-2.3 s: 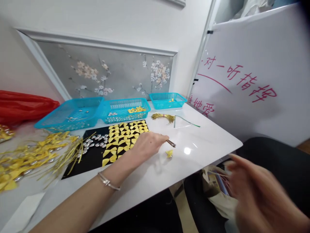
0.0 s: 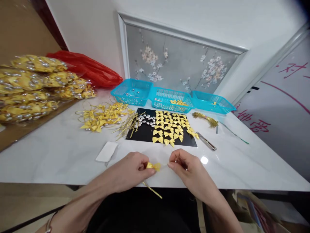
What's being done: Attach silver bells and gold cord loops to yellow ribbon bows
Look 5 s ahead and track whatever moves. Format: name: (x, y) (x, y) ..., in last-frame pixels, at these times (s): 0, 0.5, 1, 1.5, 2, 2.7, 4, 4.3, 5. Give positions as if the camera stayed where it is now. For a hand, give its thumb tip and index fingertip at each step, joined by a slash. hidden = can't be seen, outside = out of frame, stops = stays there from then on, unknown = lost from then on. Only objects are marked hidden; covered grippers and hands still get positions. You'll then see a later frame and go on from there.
yellow ribbon bow with silver bell: (153, 167) (153, 171) (155, 174) (156, 174) (153, 164) (158, 163) stops
gold cord loop: (153, 191) (150, 194) (146, 197) (143, 200) (128, 201) (138, 159) (160, 172) (163, 176) (162, 179)
left hand: (155, 170)/(143, 176) (146, 169)/(141, 182) (146, 186)/(143, 185) (154, 175)/(143, 189) (153, 163)/(145, 174) (146, 165)/(142, 168) (165, 174)/(163, 168) (165, 171)/(164, 180) (167, 178)/(165, 187)
right hand: (170, 163)/(171, 165) (170, 161)/(170, 165) (167, 162)/(167, 165) (170, 159)/(171, 163) (167, 156)/(165, 157) (176, 162)/(169, 160) (171, 167)/(161, 155) (173, 169)/(161, 156) (171, 169)/(155, 160)

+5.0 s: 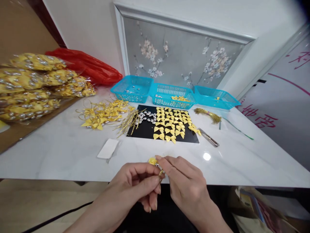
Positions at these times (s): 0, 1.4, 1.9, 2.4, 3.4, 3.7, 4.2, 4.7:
gold cord loop: (161, 176) (161, 189) (165, 186) (163, 178) (159, 180) (160, 179) (161, 174) (159, 175)
left hand: (166, 176)/(164, 184) (161, 177)/(157, 187) (160, 175)/(160, 164) (158, 168)/(167, 175) (156, 167)/(158, 180) (154, 166)/(158, 174) (149, 159)/(155, 155) (149, 163)/(156, 167)
right hand: (171, 166)/(153, 157) (167, 172)/(155, 177) (172, 169)/(163, 175) (172, 170)/(163, 176) (167, 171)/(160, 178) (168, 167)/(161, 174) (169, 159)/(164, 167) (167, 161)/(159, 166)

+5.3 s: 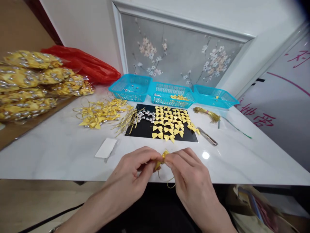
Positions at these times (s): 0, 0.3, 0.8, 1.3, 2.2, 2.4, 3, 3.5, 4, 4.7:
yellow ribbon bow with silver bell: (161, 160) (163, 156) (161, 162) (161, 160) (164, 153) (166, 151) (164, 151) (160, 146) (162, 145) (164, 148)
gold cord loop: (165, 179) (166, 177) (168, 178) (166, 175) (162, 168) (162, 165) (154, 167) (151, 161) (160, 160) (162, 162)
left hand: (153, 159)/(165, 165) (154, 165)/(165, 167) (159, 168)/(164, 165) (160, 162)/(164, 165) (161, 156)/(164, 159) (161, 153)/(163, 155) (155, 153)/(155, 154) (155, 148)/(156, 148) (159, 145)/(153, 143) (161, 149)/(155, 147)
right hand: (172, 161)/(162, 165) (178, 161)/(166, 162) (175, 162)/(162, 165) (174, 162)/(163, 165) (174, 161)/(162, 165) (173, 156)/(163, 158) (165, 159)/(162, 152) (161, 158)/(147, 160) (180, 152)/(169, 155) (182, 157)/(168, 150)

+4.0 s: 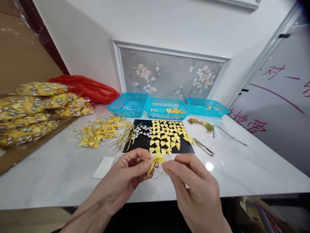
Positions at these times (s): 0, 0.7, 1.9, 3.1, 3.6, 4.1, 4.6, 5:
yellow ribbon bow with silver bell: (156, 162) (156, 165) (157, 171) (157, 178) (157, 179) (157, 181) stops
gold cord loop: (156, 176) (158, 178) (155, 183) (155, 189) (155, 190) (155, 192) stops
left hand: (155, 162)/(150, 160) (156, 166)/(151, 163) (159, 172)/(153, 169) (157, 179)/(153, 175) (156, 180)/(152, 178) (157, 182)/(152, 179) (156, 187)/(152, 182) (156, 189)/(153, 183)
right hand: (175, 167)/(164, 170) (177, 171)/(163, 166) (173, 169)/(161, 173) (174, 176)/(158, 176) (171, 175)/(159, 179) (170, 177)/(158, 181) (169, 179)/(158, 183) (167, 180)/(158, 187)

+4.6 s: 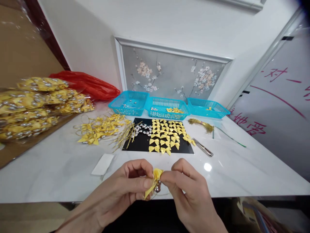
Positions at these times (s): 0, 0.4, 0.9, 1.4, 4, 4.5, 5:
yellow ribbon bow with silver bell: (155, 181) (154, 181) (155, 181) (156, 181) (140, 163) (134, 151) (139, 160)
gold cord loop: (153, 193) (153, 193) (154, 192) (154, 193) (139, 185) (136, 168) (145, 177)
left hand: (155, 185)/(151, 180) (154, 188)/(152, 181) (156, 185)/(154, 179) (157, 186)/(154, 180) (141, 168)/(143, 164) (133, 156)/(136, 152) (137, 165)/(140, 161)
right hand: (168, 177)/(157, 181) (166, 179)/(157, 185) (169, 180)/(154, 184) (165, 178)/(157, 186) (145, 172)/(134, 176) unknown

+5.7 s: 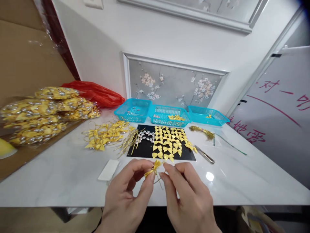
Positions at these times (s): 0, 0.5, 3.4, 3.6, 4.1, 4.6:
yellow ribbon bow with silver bell: (154, 169) (154, 169) (158, 172) (159, 172) (162, 172) (164, 185)
gold cord loop: (157, 180) (159, 182) (159, 191) (154, 190) (160, 194) (162, 200)
left hand: (151, 173)/(153, 170) (152, 174)/(154, 170) (152, 172)/(156, 163) (154, 175)/(160, 176) (156, 174)/(166, 176) (158, 182)/(162, 191)
right hand: (167, 175)/(162, 166) (168, 166)/(165, 165) (157, 193)/(156, 190) (159, 185)/(155, 194) (175, 176)/(176, 191) (168, 181)/(171, 196)

